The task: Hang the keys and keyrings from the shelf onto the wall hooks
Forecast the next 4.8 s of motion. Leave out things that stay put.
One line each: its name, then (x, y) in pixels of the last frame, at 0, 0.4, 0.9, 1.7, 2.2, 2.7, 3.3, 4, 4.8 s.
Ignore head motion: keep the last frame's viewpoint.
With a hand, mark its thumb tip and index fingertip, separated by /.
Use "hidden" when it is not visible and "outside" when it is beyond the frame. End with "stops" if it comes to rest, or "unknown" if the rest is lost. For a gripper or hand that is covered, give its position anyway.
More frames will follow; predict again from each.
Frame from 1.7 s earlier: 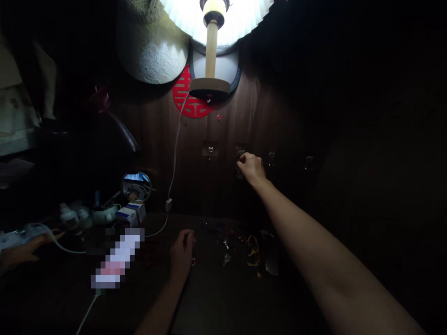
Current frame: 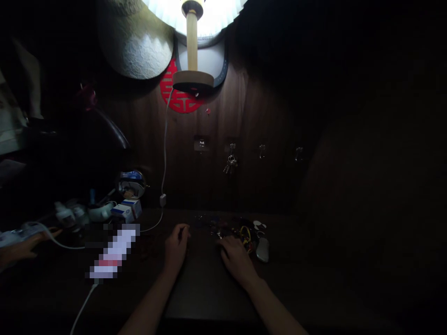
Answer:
key with a short red loop: (184, 253) (184, 253) (184, 253) (184, 253) hidden hidden (203, 247) (202, 245) (208, 191)
left hand: (187, 228)/(189, 229) (188, 237)/(190, 235) (157, 246)/(162, 239) (157, 253)/(162, 242) (189, 247)/(190, 248) (194, 242)/(196, 244) (199, 249)/(201, 249) (197, 246)/(202, 244) (190, 238)/(193, 235)
right hand: (224, 249)/(215, 245) (225, 250)/(217, 247) (226, 250)/(217, 247) (230, 248)/(219, 239) (229, 248)/(218, 242) (220, 247)/(211, 241) (204, 251)/(200, 251) (206, 244)/(207, 250) (210, 184)/(210, 182)

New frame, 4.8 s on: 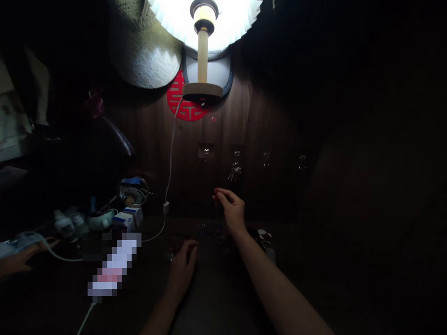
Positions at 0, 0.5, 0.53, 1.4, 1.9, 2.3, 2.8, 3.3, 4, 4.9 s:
key with a short red loop: (216, 200) (208, 169) stops
key on a red cord: (177, 244) (177, 244) (177, 244) (177, 244) hidden hidden hidden hidden (202, 251) (209, 243)
left hand: (196, 249)/(198, 245) (196, 248)/(198, 245) (196, 248)/(198, 246) (197, 247)/(198, 246) (194, 247)/(196, 245) (191, 247)/(193, 246) (183, 252)/(187, 243) (173, 248)/(176, 240) (198, 256)/(201, 243) (176, 248)/(182, 246)
right hand: (217, 192)/(216, 190) (208, 161)/(207, 160) (207, 161)/(206, 160) (207, 174)/(205, 166) (218, 210)/(213, 200) (223, 243)/(215, 234) (220, 260)/(208, 253) (221, 260)/(208, 253) (213, 262)/(202, 249) (237, 233)/(237, 235)

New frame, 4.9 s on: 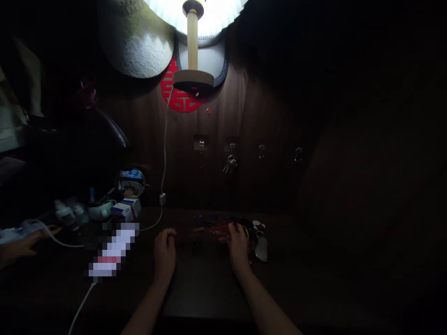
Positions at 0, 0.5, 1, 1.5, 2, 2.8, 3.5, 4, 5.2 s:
key on a red cord: (203, 232) (208, 235) (203, 231) (192, 235) (192, 244) (206, 193) (200, 168) (199, 169) (199, 175)
left hand: (171, 236)/(176, 234) (196, 245)/(199, 232) (189, 240)/(193, 231) (188, 238)/(191, 237) (174, 233)/(177, 234) (182, 232)/(184, 234) (184, 230)/(185, 234) (183, 230)/(186, 233) (186, 232)/(187, 236)
right hand: (229, 223)/(230, 224) (216, 225)/(215, 226) (208, 220)/(207, 220) (195, 234)/(191, 231) (196, 240)/(194, 242) (209, 183)/(207, 185) (201, 153)/(199, 152) (199, 154)/(199, 155) (216, 239)/(210, 241)

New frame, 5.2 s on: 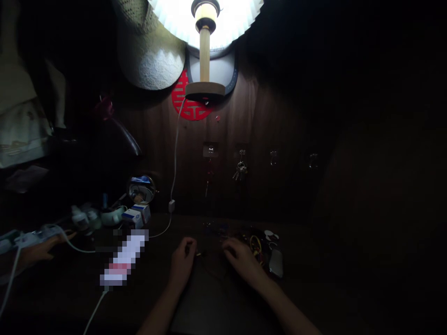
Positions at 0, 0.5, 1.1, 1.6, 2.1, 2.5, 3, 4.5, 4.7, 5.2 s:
red lanyard keychain: (211, 265) (211, 265) (212, 265) (211, 262) (208, 257) (212, 250) (208, 247) (197, 253) (197, 253) (202, 254)
left hand: (195, 242)/(196, 245) (195, 250)/(201, 245) (200, 260)/(208, 251) (201, 255)/(206, 255) (194, 246)/(197, 245) (200, 250)/(203, 247) (201, 249)/(203, 245) (188, 242)/(190, 242) (189, 243)/(191, 242) (192, 244)/(194, 243)
right hand: (226, 251)/(220, 252) (228, 259)/(219, 258) (229, 263)/(217, 256) (224, 263)/(216, 262) (218, 279)/(220, 271) (223, 251)/(223, 255) (213, 236)/(212, 237) (198, 258)/(198, 258) (199, 261)/(199, 259) (204, 248)/(202, 252)

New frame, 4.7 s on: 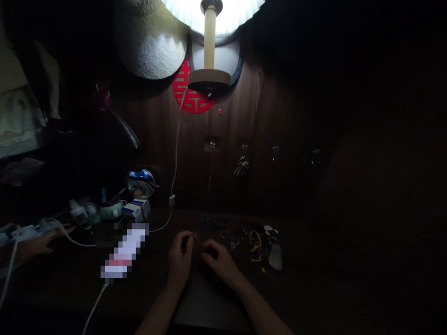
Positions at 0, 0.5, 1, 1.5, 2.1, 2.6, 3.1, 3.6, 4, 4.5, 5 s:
red lanyard keychain: (198, 248) (203, 249) (205, 247) (216, 204) (212, 162) (212, 165) (212, 174) (208, 170) stops
left hand: (190, 237)/(192, 237) (194, 238)/(195, 237) (189, 235)/(192, 235) (191, 232)/(194, 237) (195, 233)/(197, 241) (194, 233)/(197, 240) (195, 234)/(197, 241) (196, 234)/(199, 241) (197, 237)/(200, 244) (199, 240)/(201, 247) (199, 240)/(201, 248)
right hand: (201, 255)/(201, 253) (206, 243)/(203, 246) (207, 243)/(206, 244) (218, 204)/(218, 202) (211, 162)/(211, 159) (210, 166)/(212, 163) (211, 187)/(215, 178) (224, 227)/(220, 218) (248, 245)/(240, 241) (260, 248)/(252, 245) (261, 246)/(254, 246)

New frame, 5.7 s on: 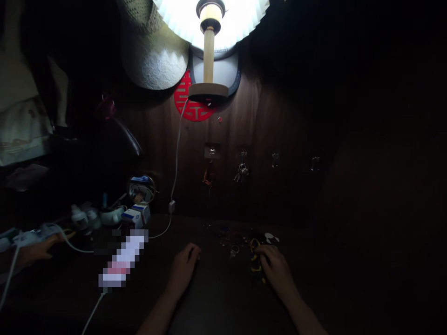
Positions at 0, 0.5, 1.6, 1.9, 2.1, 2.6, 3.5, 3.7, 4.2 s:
yellow cord keychain: (255, 256) (255, 256) (255, 256) (255, 256) (255, 256) (236, 260) (214, 271) (214, 271) hidden
dark keychain with a metal ring: (210, 228) (210, 228) (213, 230) (204, 235) (195, 236) (176, 245) (180, 242) stops
silver key with a dark red fob: (234, 250) (234, 250) (234, 250) (234, 250) (234, 250) (224, 246) (190, 253) stops
left hand: (199, 248)/(201, 256) (199, 247)/(202, 253) (203, 239)/(211, 228) (196, 245)/(202, 236) (189, 250)/(194, 241) (179, 251)/(177, 252) (175, 252)/(179, 248) (177, 252)/(182, 245) (190, 257)/(192, 249)
right hand: (261, 254)/(254, 254) (261, 254)/(254, 254) (273, 251)/(265, 247) (273, 251)/(264, 247) (270, 253)/(261, 248) (242, 260)/(234, 251) (233, 231)/(225, 228) (234, 235)/(227, 234) (199, 254)/(200, 251)

